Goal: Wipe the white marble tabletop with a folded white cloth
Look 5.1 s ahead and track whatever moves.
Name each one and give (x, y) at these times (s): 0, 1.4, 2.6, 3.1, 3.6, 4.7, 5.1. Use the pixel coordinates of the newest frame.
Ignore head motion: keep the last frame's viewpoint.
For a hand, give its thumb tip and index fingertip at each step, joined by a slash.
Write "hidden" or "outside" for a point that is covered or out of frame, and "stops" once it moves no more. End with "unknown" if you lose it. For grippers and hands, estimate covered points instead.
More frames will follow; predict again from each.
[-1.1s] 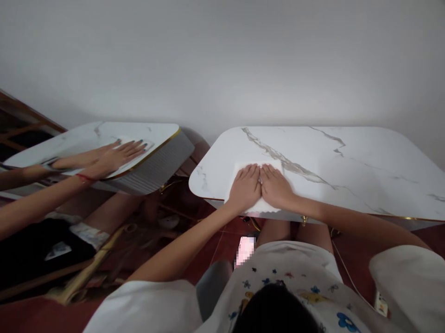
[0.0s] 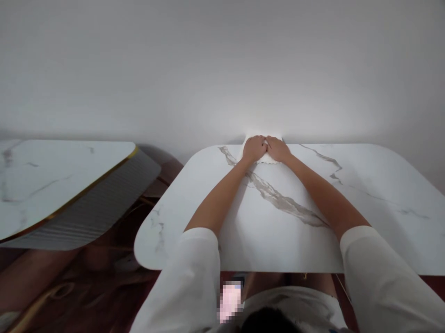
folded white cloth: (264, 147) (290, 218) (295, 153) (298, 184) (320, 235) (307, 150) (318, 164)
left hand: (263, 144)/(267, 141) (289, 212)/(293, 193) (299, 149)/(300, 145) (303, 183)/(302, 173) (327, 231)/(321, 205) (314, 148)/(313, 143) (324, 163)/(325, 154)
right hand: (268, 144)/(265, 139) (297, 214)/(290, 193) (300, 150)/(296, 142) (302, 182)/(298, 168) (330, 229)/(319, 204) (315, 146)/(310, 142) (326, 162)/(320, 153)

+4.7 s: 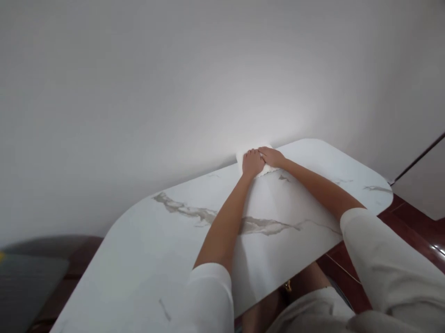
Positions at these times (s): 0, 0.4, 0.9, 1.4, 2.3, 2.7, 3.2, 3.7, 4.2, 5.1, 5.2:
folded white cloth: (257, 160) (270, 169) (283, 220) (308, 197) (272, 152) (285, 159) (304, 195) (339, 198) (300, 168) (310, 158) (314, 162)
left hand: (261, 157)/(260, 152) (273, 167)/(271, 158) (286, 215)/(281, 195) (312, 192)/(303, 179) (278, 149)/(275, 145) (292, 154)/(287, 148) (311, 192)/(302, 177) (348, 192)/(336, 176) (304, 162)/(298, 154) (317, 152)/(311, 146) (321, 157)/(315, 150)
right hand: (262, 154)/(257, 152) (276, 166)/(268, 159) (288, 211)/(277, 195) (313, 188)/(298, 178) (278, 148)/(270, 145) (293, 153)/(284, 147) (309, 187)/(298, 175) (344, 188)/(328, 174) (304, 160)/(294, 154) (316, 152)/(307, 145) (320, 157)/(311, 149)

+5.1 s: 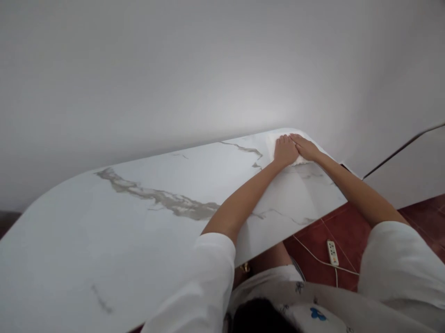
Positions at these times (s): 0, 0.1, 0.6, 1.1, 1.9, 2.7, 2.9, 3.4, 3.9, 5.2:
folded white cloth: (287, 150) (291, 155) (315, 188) (318, 160) (247, 142) (72, 191) (22, 234) outside (68, 257) (91, 233)
left hand: (294, 145)/(290, 138) (297, 151)/(293, 143) (322, 183)/(317, 169) (325, 156)/(321, 148) (250, 140)/(250, 133) (69, 189)/(80, 174) (22, 230)/(34, 206) outside (65, 251)/(71, 223) (84, 233)/(99, 206)
right hand: (294, 145)/(287, 136) (297, 150)/(290, 141) (323, 181)/(313, 167) (326, 155)/(318, 147) (252, 137)/(248, 134) (62, 185)/(70, 177) (14, 224)/(20, 208) outside (67, 243)/(59, 229) (82, 231)/(90, 206)

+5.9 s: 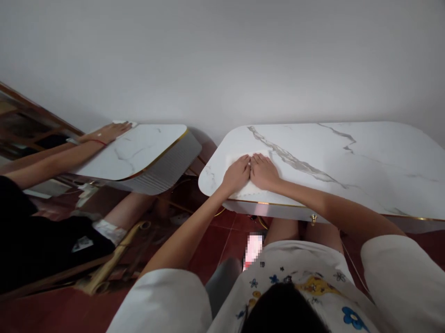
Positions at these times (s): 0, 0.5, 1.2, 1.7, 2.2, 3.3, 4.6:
folded white cloth: (250, 175) (251, 143) (272, 138) (247, 170) (270, 178) (282, 129) (293, 160)
left hand: (248, 165)/(252, 158) (250, 136)/(255, 134) (270, 131)/(275, 128) (246, 162)/(251, 154) (270, 171)/(274, 163) (284, 123)/(286, 125) (293, 154)/(297, 151)
right hand: (251, 167)/(251, 157) (253, 137)/(252, 133) (273, 133)/(275, 127) (249, 164)/(251, 154) (273, 175)/(272, 162) (285, 125)/(284, 121) (296, 158)/(293, 147)

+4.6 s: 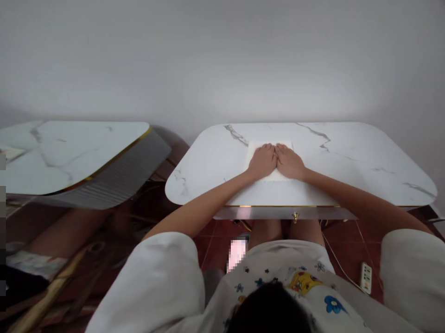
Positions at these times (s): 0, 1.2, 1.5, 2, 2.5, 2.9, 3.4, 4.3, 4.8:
folded white cloth: (273, 160) (282, 140) (280, 161) (301, 177) (300, 146) (292, 130) (304, 137) (313, 185) (324, 150)
left hand: (273, 154)/(276, 151) (284, 135)/(286, 133) (281, 156)/(284, 149) (305, 171)/(305, 161) (304, 139)/(303, 138) (298, 124)/(297, 124) (308, 132)/(309, 128) (316, 178)/(317, 166) (325, 142)/(328, 139)
right hand: (275, 157)/(272, 147) (286, 138)/(285, 130) (284, 158)/(283, 147) (308, 173)/(303, 160) (305, 142)/(301, 134) (299, 128)/(294, 121) (310, 134)/(308, 127) (320, 181)/(314, 164) (328, 146)/(324, 136)

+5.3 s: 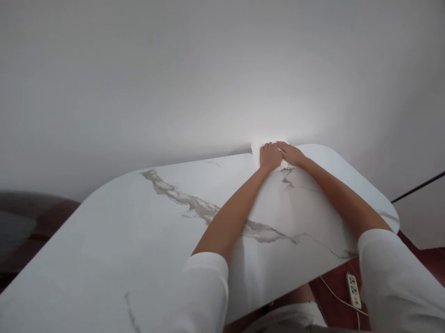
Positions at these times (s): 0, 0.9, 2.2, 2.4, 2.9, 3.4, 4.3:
folded white cloth: (272, 154) (296, 204) (302, 159) (305, 152) (332, 161) (353, 197) (153, 296)
left hand: (278, 150)/(278, 147) (302, 200)/(302, 185) (310, 156)/(306, 150) (313, 148)/(310, 144) (342, 158)/(338, 152) (367, 196)/(358, 183) (148, 296)/(162, 253)
right hand: (280, 152)/(274, 144) (305, 199)/(299, 183) (309, 156)/(302, 148) (313, 148)/(305, 142) (341, 158)/(333, 150) (362, 192)/(351, 178) (151, 292)/(157, 256)

